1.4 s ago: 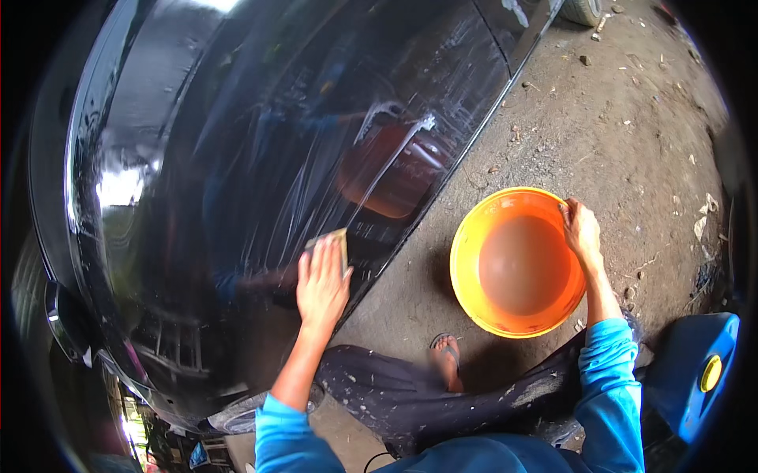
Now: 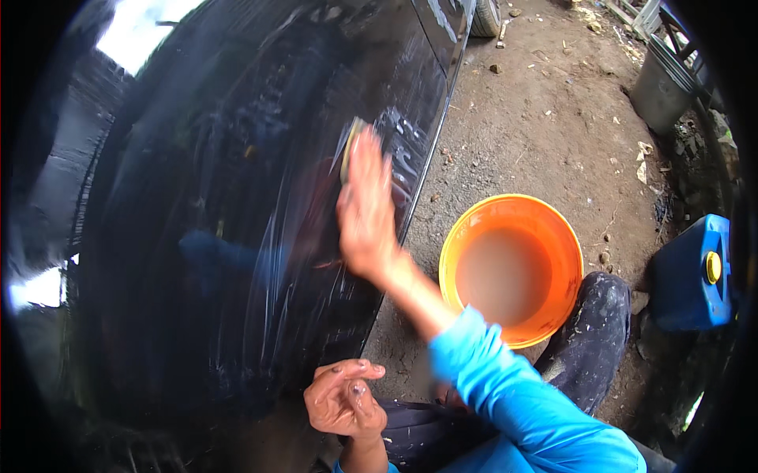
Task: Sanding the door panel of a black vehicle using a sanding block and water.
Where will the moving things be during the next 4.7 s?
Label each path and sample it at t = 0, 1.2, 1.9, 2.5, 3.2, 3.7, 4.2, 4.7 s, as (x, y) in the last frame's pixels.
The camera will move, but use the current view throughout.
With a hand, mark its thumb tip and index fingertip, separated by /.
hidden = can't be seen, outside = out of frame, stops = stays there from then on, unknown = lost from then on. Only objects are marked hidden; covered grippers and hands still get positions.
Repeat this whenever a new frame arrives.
yellow sanding block with dark sandpaper: (354, 151) (310, 297) (376, 122) (361, 279) (420, 192) (420, 191) (401, 214) (355, 288)
left hand: (358, 379)/(335, 366) (390, 404)/(383, 390) (403, 424)/(396, 410) (409, 417)/(400, 403) (382, 444)/(378, 427) (389, 438)/(379, 420) (406, 431)/(395, 410) (422, 436)/(413, 421)
right hand: (333, 201)/(357, 147) (288, 320)/(284, 260) (355, 146)/(384, 95) (343, 303)/(363, 261) (393, 244)/(414, 210) (404, 204)/(424, 176) (390, 234)/(408, 200) (330, 320)/(358, 276)

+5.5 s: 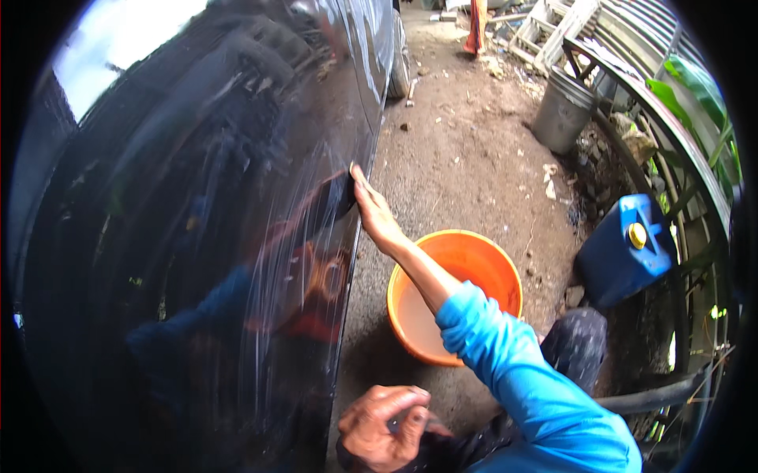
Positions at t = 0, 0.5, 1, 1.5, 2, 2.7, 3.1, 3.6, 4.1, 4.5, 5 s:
yellow sanding block with dark sandpaper: (353, 184) (409, 326) (409, 329) hidden hidden outside outside outside outside hidden hidden
left hand: (422, 404)/(407, 390) (405, 323)/(392, 302) (438, 330)/(404, 306) unknown
right hand: (356, 183)/(353, 167) (410, 303)/(405, 306) (450, 264)/(443, 270) unknown

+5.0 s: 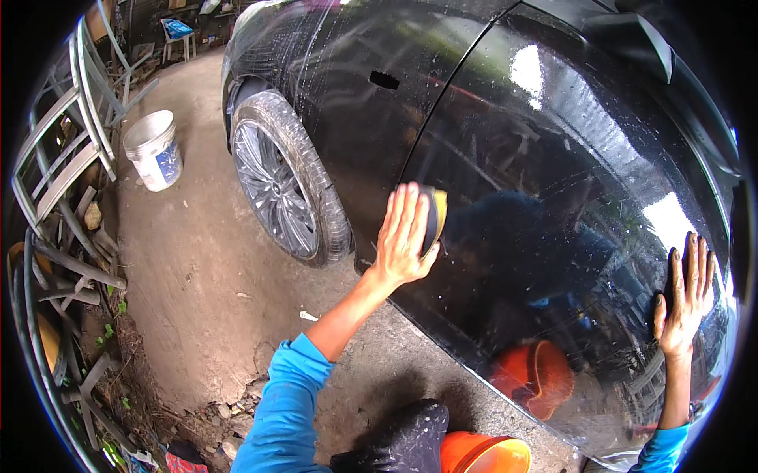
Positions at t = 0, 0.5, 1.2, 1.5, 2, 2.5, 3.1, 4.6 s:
yellow sanding block with dark sandpaper: (426, 216) (474, 136) (444, 176) (403, 274) (442, 317) (459, 287) (498, 257) (636, 359)
left hand: (439, 238)/(423, 191) (484, 171)/(471, 107) (478, 198)/(428, 147) (432, 273)/(392, 256) (467, 321)/(430, 300) (488, 305)/(445, 268) (519, 275)/(496, 232) (623, 384)/(651, 350)
right hand: (668, 290)/(679, 245) (671, 294)/(683, 250) (677, 284)/(687, 243) (677, 283)/(689, 242) (687, 288)/(699, 252) (675, 287)/(687, 244) (668, 275)/(678, 239) (672, 360)/(691, 338)

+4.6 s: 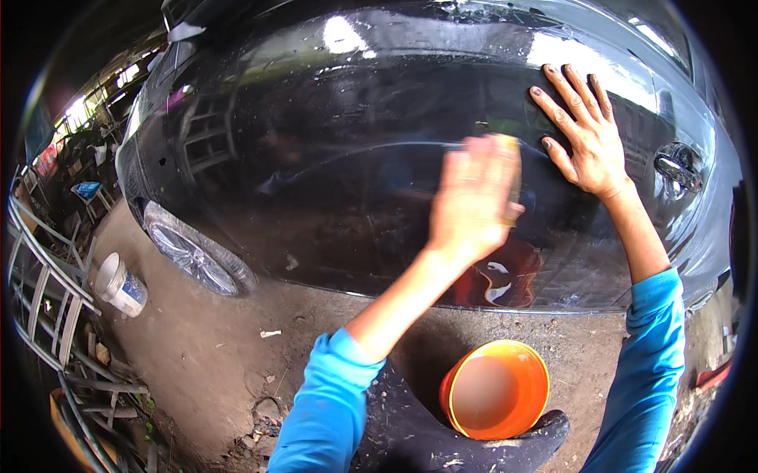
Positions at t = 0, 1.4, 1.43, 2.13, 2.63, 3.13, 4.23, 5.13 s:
yellow sanding block with dark sandpaper: (497, 171) (467, 142) (467, 140) (356, 150) (367, 135) (387, 120) (512, 131) (568, 139)
left hand: (517, 208)/(502, 148) (493, 171)/(468, 116) (479, 173)/(458, 119) (412, 166)/(373, 127) (418, 150)/(375, 114) (423, 140)/(376, 102) (508, 156)/(502, 102) (567, 158)/(569, 106)
right hand: (553, 135)/(535, 88) (549, 137)/(532, 89) (554, 138)/(537, 91) (563, 132)/(543, 90) (567, 132)/(548, 91) (566, 132)/(547, 89) (572, 130)/(561, 88) (609, 159)/(617, 119)

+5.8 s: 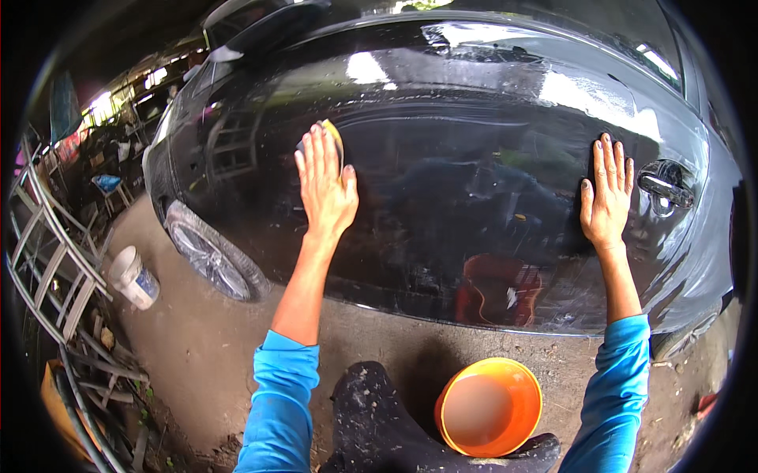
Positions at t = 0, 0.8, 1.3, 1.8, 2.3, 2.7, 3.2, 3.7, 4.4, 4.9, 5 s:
yellow sanding block with dark sandpaper: (330, 145) (475, 407) (476, 412) (475, 204) (263, 177) (289, 174) (280, 178) (268, 176) (250, 184) (252, 186) (303, 190)
left hand: (344, 168)/(327, 132) (444, 393)/(444, 394) (443, 234)/(424, 189) (430, 355)/(435, 346) (428, 353)/(432, 345) (442, 345)/(447, 337) (441, 345)/(446, 338) (443, 335)/(446, 327) (444, 345)/(446, 338) (446, 347)/(450, 339) (433, 349)/(437, 341)
right hand: (589, 177)/(596, 139) (482, 401)/(479, 396) (482, 406)/(480, 404) (480, 245)/(459, 213) (291, 197)/(267, 179) (314, 198)/(289, 182) (305, 199)/(281, 183) (291, 192)/(267, 176) (271, 198)/(251, 182) (272, 201)/(250, 184) (313, 215)/(289, 193)

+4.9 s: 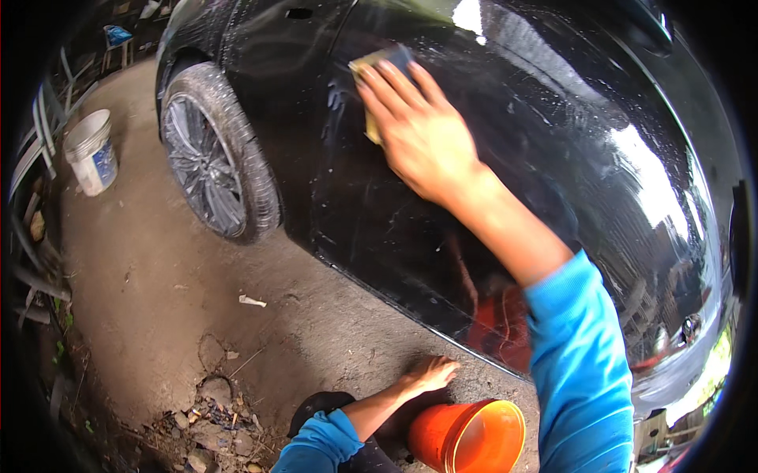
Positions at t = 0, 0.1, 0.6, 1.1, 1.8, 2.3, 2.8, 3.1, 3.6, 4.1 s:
yellow sanding block with dark sandpaper: (383, 88) (482, 156) (446, 152) (440, 165) (599, 308) (605, 302) (601, 292) (502, 148) (536, 165) (507, 165)
right hand: (399, 131)/(380, 82) (468, 196)/(455, 143) (450, 199)/(439, 149) (452, 218)/(441, 167) (572, 312)/(580, 282) (572, 307)/(586, 275) (572, 299)/(582, 268) (491, 210)/(495, 155) (524, 226)/(531, 176) (506, 229)/(504, 177)

